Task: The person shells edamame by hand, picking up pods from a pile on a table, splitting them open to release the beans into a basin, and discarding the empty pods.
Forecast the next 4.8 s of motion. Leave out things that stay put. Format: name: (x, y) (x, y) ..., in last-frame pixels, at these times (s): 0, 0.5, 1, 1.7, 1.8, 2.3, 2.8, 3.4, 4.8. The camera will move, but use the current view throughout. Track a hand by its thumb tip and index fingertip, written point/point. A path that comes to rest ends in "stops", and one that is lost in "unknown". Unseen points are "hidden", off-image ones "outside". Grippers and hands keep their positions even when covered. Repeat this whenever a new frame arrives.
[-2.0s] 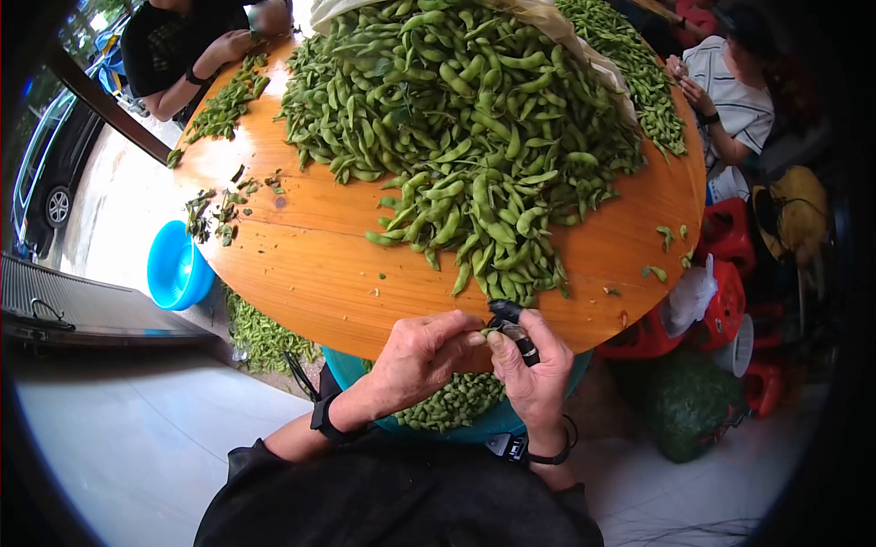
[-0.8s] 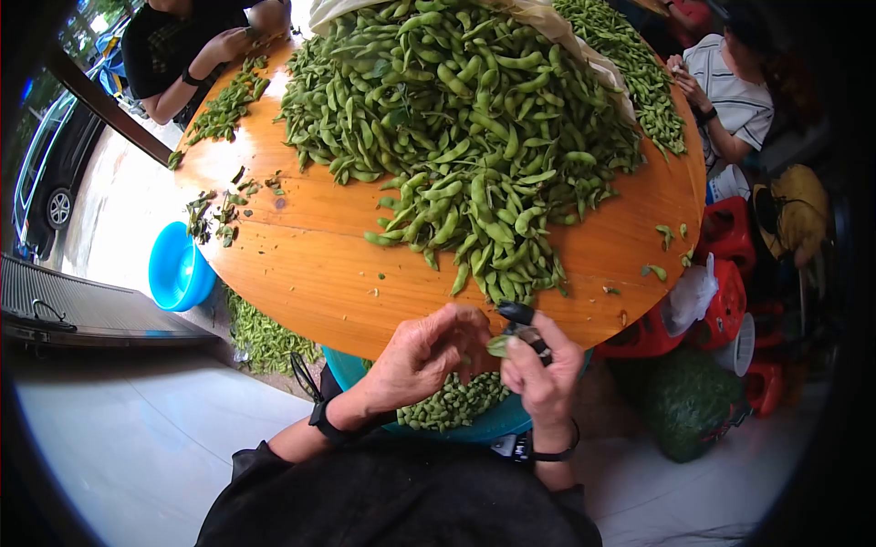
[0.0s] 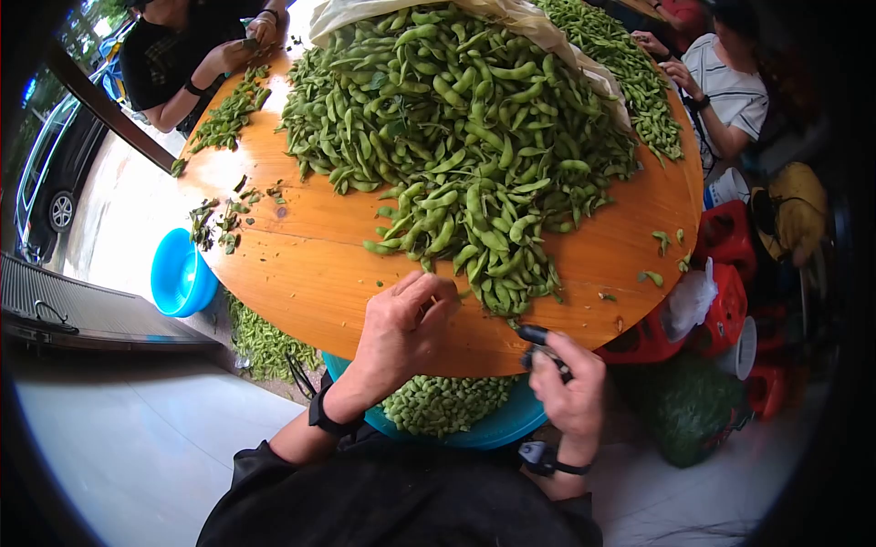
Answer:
green edamame pod: (458, 295) (475, 324) (482, 336) (475, 340) (477, 340) (468, 331) (478, 336) hidden hidden
left hand: (446, 303)/(443, 292) (463, 330)/(461, 326) (470, 338)/(471, 337) (464, 330)/(466, 338) (461, 327)/(469, 337) (469, 335)/(477, 324) (467, 338)/(483, 331) (459, 289)/(465, 269) (480, 345)/(482, 323)
right hand: (536, 359)/(535, 343) (484, 338)/(479, 329) (493, 341)/(487, 332) (488, 342)/(481, 335) (496, 337)/(484, 332) (490, 342)/(497, 330) (511, 335)/(499, 327) (620, 388)/(618, 378) (487, 347)/(481, 332)

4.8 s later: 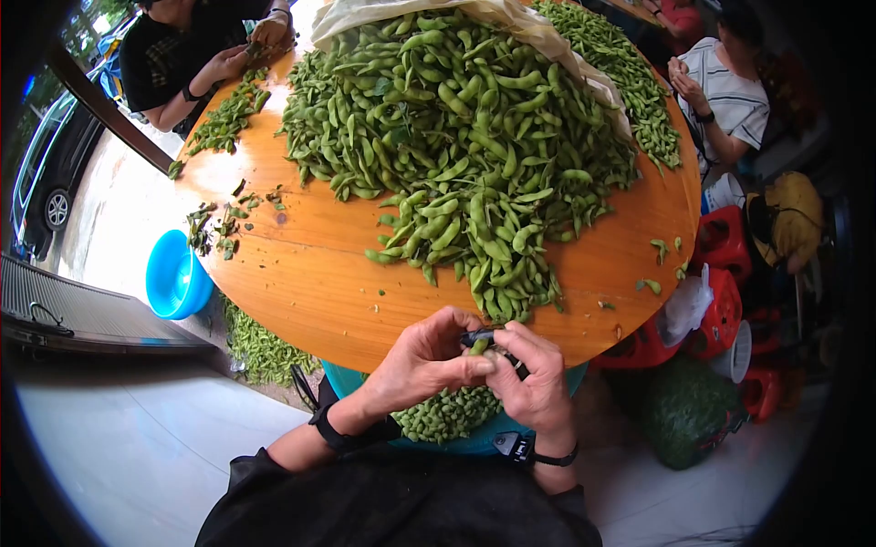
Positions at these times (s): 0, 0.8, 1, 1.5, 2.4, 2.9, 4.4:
green edamame pod: (478, 347) (468, 335) (468, 333) (578, 370) hidden hidden hidden
sprig of green edamame pods: hidden hidden hidden hidden (468, 324) (477, 325) (480, 340)
left hand: (483, 355)/(484, 333) (460, 342)/(489, 323) (457, 345)/(490, 320) (467, 418)/(500, 391) (456, 329)/(450, 315) (452, 348)/(463, 333) (469, 334)/(475, 362)
right hand: (490, 356)/(484, 342) (480, 357)/(482, 338) (483, 352)/(487, 334) (585, 383)/(587, 371) (505, 351)/(495, 333) (490, 340)/(475, 330) (500, 349)/(499, 345)

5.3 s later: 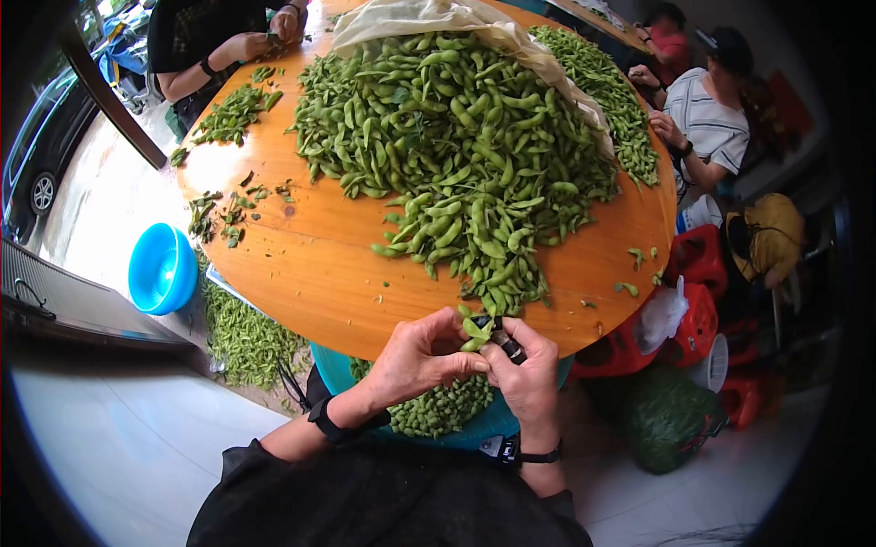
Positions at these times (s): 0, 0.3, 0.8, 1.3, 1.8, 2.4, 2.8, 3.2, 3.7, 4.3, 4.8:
sprig of green edamame pods: (476, 334) (477, 331) (473, 326) (505, 377) (495, 356) (487, 339) (482, 342) (483, 343) (476, 335) (491, 355) (484, 347)
left hand: (482, 357)/(475, 343) (470, 349)/(471, 331) (464, 330)/(470, 344) (471, 395)/(479, 361) (482, 363)/(486, 357) (480, 357)/(468, 355) (475, 357)/(464, 346) (472, 360)/(471, 334) (451, 353)/(470, 323) (485, 374)/(479, 360) (481, 373)/(477, 365)
right hand: (484, 343)/(479, 327) (481, 344)/(480, 332) (483, 342)/(490, 330) (514, 385)/(520, 368) (501, 365)/(508, 342) (497, 359)/(486, 343) (493, 358)/(479, 348) (484, 364)/(476, 355) (482, 361)/(485, 347) (500, 384)/(499, 374) (500, 380)/(493, 370)

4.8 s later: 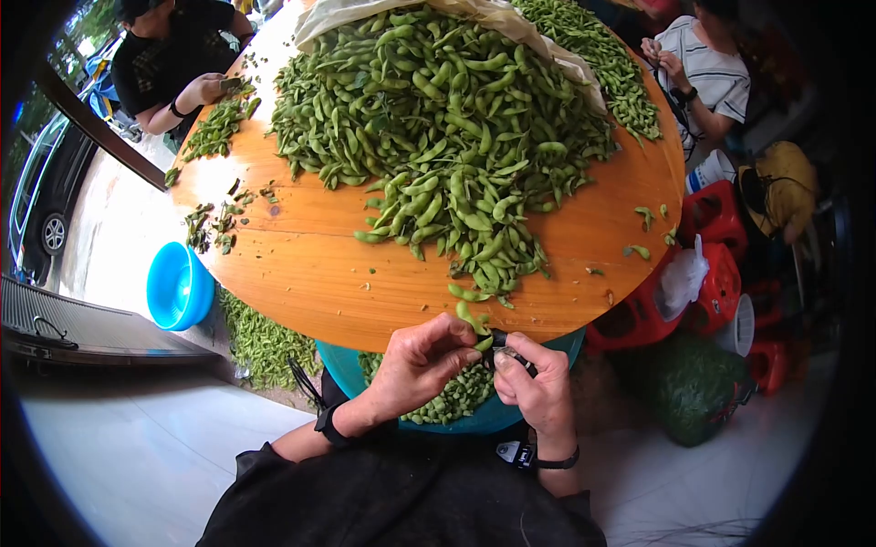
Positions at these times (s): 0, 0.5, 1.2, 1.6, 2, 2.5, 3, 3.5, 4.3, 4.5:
green edamame pod: hidden hidden hidden hidden hidden (479, 310) (484, 338) (481, 338) (478, 329) (467, 334)
left hand: (475, 356)/(469, 347) (473, 359)/(463, 351) (481, 364)/(483, 332) (464, 367)/(477, 321) (458, 301)/(469, 283) (461, 325)/(459, 311) (465, 337)/(468, 332) (481, 347)/(472, 352) (474, 336)/(473, 343) (466, 339)/(477, 333)
right hand: (496, 362)/(489, 352) (495, 362)/(482, 351) (488, 366)/(486, 353) (497, 357)/(496, 346) (626, 383)/(626, 367) (503, 329)/(490, 310) (506, 336)/(492, 318) (497, 346)/(494, 336) (496, 342)/(496, 324) (490, 345)/(488, 329)

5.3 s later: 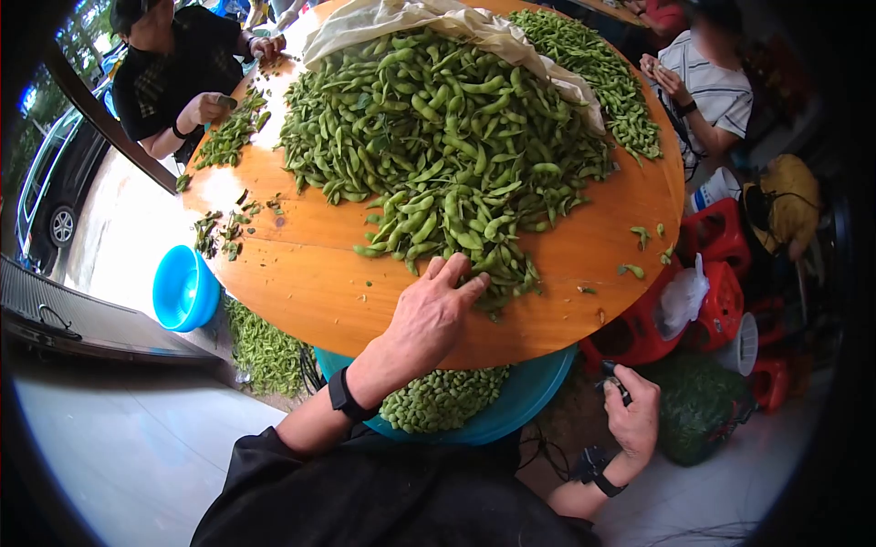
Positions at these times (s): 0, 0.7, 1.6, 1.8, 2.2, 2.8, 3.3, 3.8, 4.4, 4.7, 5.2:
green edamame pod: hidden (477, 312) (482, 333) (478, 335) (476, 329) (470, 329) (463, 348) (467, 346) hidden hidden hidden
left hand: (457, 304)/(487, 281) (464, 326)/(456, 321) (463, 341)/(462, 315) (477, 346)/(467, 324) (466, 323)/(472, 328) (462, 320)/(466, 330) (456, 344)/(457, 350) (451, 346)/(471, 335) (456, 307)/(475, 294) (472, 305)/(468, 298) (462, 321)/(464, 314)
right hand: (608, 389)/(610, 372) (487, 327)/(480, 315) (489, 343)/(475, 326) (487, 342)/(485, 332) (484, 342)/(488, 332) (483, 333)/(477, 328) (479, 355)/(476, 344) (483, 350)/(488, 340) (590, 380)/(594, 365) (510, 343)/(505, 327) (490, 325)/(475, 310)

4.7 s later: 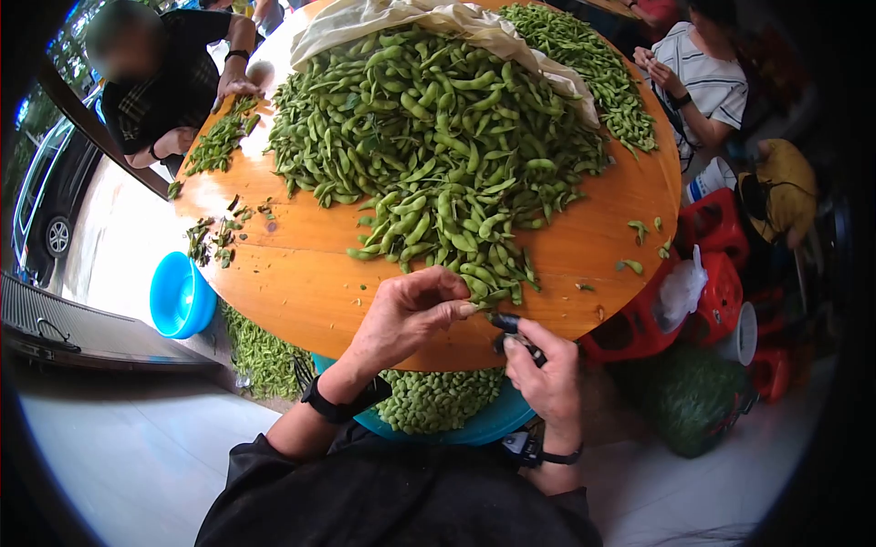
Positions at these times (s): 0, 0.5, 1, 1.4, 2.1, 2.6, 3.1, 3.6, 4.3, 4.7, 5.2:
green edamame pod: (480, 308) (478, 314) (477, 327) (483, 334) (485, 325) (476, 338) (471, 333) (456, 328) (468, 333) (462, 319) (454, 317)
left hand: (469, 307)/(464, 300) (458, 324)/(461, 316) (466, 333)/(452, 311) (464, 328)/(457, 323) (468, 327)/(458, 324) (478, 348)/(479, 322) (463, 332)/(476, 323) (448, 335)/(472, 314) (458, 330)/(467, 326) (451, 316)/(456, 319) (446, 323)/(463, 316)
right hand: (508, 344)/(503, 327) (487, 327)/(471, 312) (483, 335)/(471, 322) (492, 339)/(478, 319) (488, 343)/(473, 333) (487, 350)/(485, 333) (484, 348)/(482, 331) (469, 346)/(469, 330) (485, 332)/(503, 314) (466, 339)/(483, 319) (462, 336)/(473, 317)

